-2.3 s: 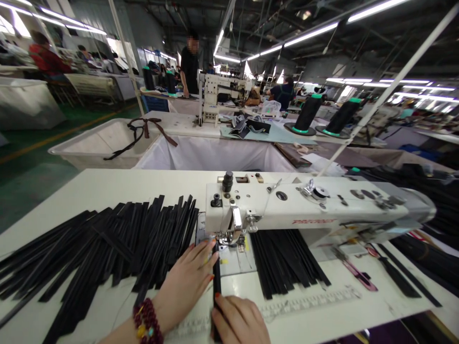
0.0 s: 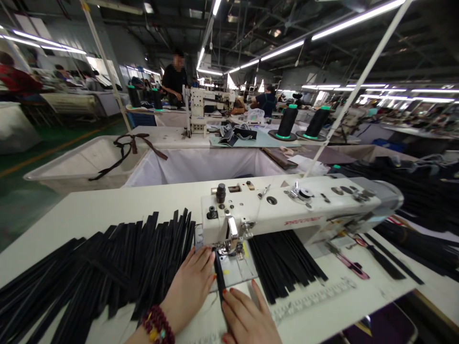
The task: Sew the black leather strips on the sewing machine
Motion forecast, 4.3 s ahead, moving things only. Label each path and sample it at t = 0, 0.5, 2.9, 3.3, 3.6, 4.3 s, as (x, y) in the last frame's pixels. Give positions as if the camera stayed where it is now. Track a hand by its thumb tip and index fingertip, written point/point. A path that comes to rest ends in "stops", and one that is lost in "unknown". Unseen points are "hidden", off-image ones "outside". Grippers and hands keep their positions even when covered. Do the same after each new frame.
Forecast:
black leather strip: (219, 274) (218, 261) hidden hidden hidden hidden
black leather strip: hidden hidden (222, 298) (221, 289) (221, 289) (220, 279)
left hand: (211, 271)/(217, 256) (212, 270)/(214, 257) (210, 291)/(219, 274) (214, 280)/(220, 265) stops
right hand: (217, 328)/(220, 307) (214, 296)/(215, 278) unknown

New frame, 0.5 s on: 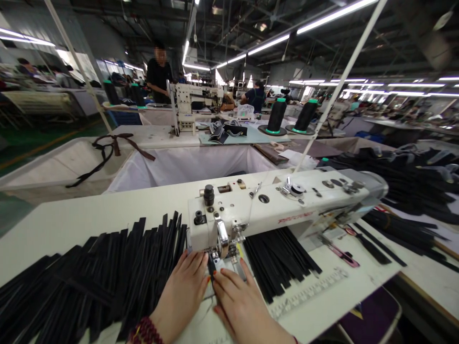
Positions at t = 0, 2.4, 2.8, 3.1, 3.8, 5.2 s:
black leather strip: hidden (218, 304) (216, 295) (216, 295) (215, 284) hidden
left hand: (206, 275)/(208, 261) (205, 298)/(213, 278) (208, 286)/(214, 269) (207, 285)/(213, 268) (210, 285)/(213, 268) (206, 272)/(207, 269)

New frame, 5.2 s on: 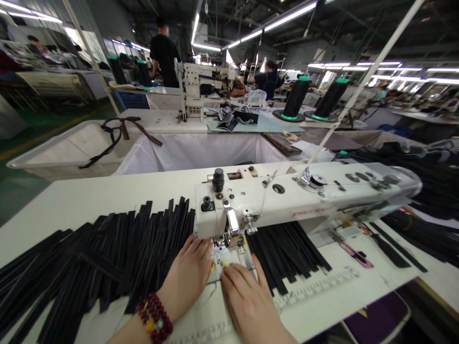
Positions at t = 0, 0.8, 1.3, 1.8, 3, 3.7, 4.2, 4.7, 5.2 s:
black leather strip: hidden hidden hidden (203, 301) (221, 285) (220, 274) (217, 259) (215, 252) hidden
right hand: (229, 289)/(220, 278) (240, 313)/(228, 310) (240, 313)/(229, 314) outside (231, 324)/(219, 313) (226, 334)/(222, 309) (218, 296)/(217, 282) (221, 266)/(214, 257) (234, 273)/(225, 271)

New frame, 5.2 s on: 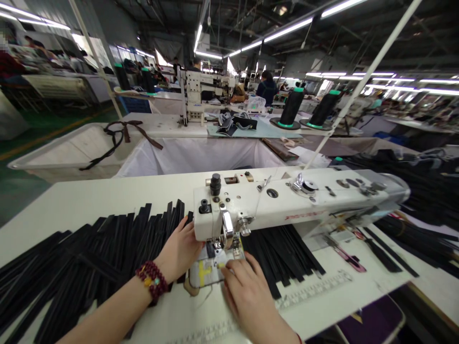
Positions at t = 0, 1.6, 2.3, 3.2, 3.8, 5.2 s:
black leather strip: hidden (216, 287) (215, 281) (215, 276) (213, 257) hidden
right hand: (229, 276)/(221, 273) (224, 328)/(219, 329) (227, 312)/(216, 307) (227, 321)/(219, 316) (223, 283)/(214, 278) (237, 311)/(224, 301)

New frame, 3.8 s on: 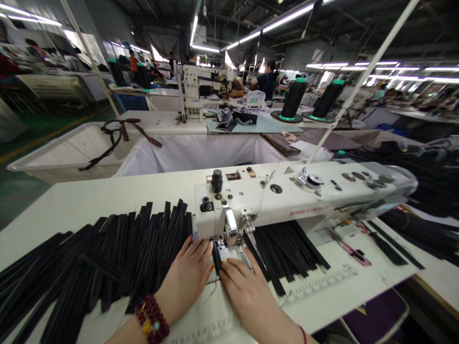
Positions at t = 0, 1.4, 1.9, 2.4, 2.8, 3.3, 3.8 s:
black leather strip: (216, 254) hidden hidden hidden (213, 306) (220, 289) (221, 288)
left hand: (210, 261)/(211, 251) (210, 259)/(212, 249) (205, 233)/(212, 234) unknown
right hand: (227, 280)/(218, 275) (242, 307)/(228, 297) (242, 306)/(229, 298) (243, 310)/(229, 299) outside (233, 314)/(223, 309) (235, 316)/(223, 307)

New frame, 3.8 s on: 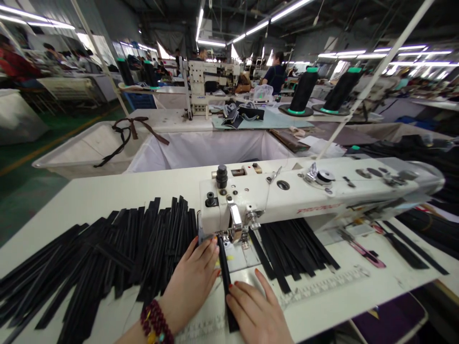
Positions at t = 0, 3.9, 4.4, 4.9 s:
black leather strip: (261, 254) (231, 298) (225, 281) (224, 277)
left hand: (221, 264)/(220, 249) (219, 275)/(223, 259) (218, 263)/(222, 251) (219, 263)/(222, 250)
right hand: (239, 310)/(228, 300) (250, 336)/(232, 304) (236, 309)/(224, 295) (232, 314)/(225, 296)

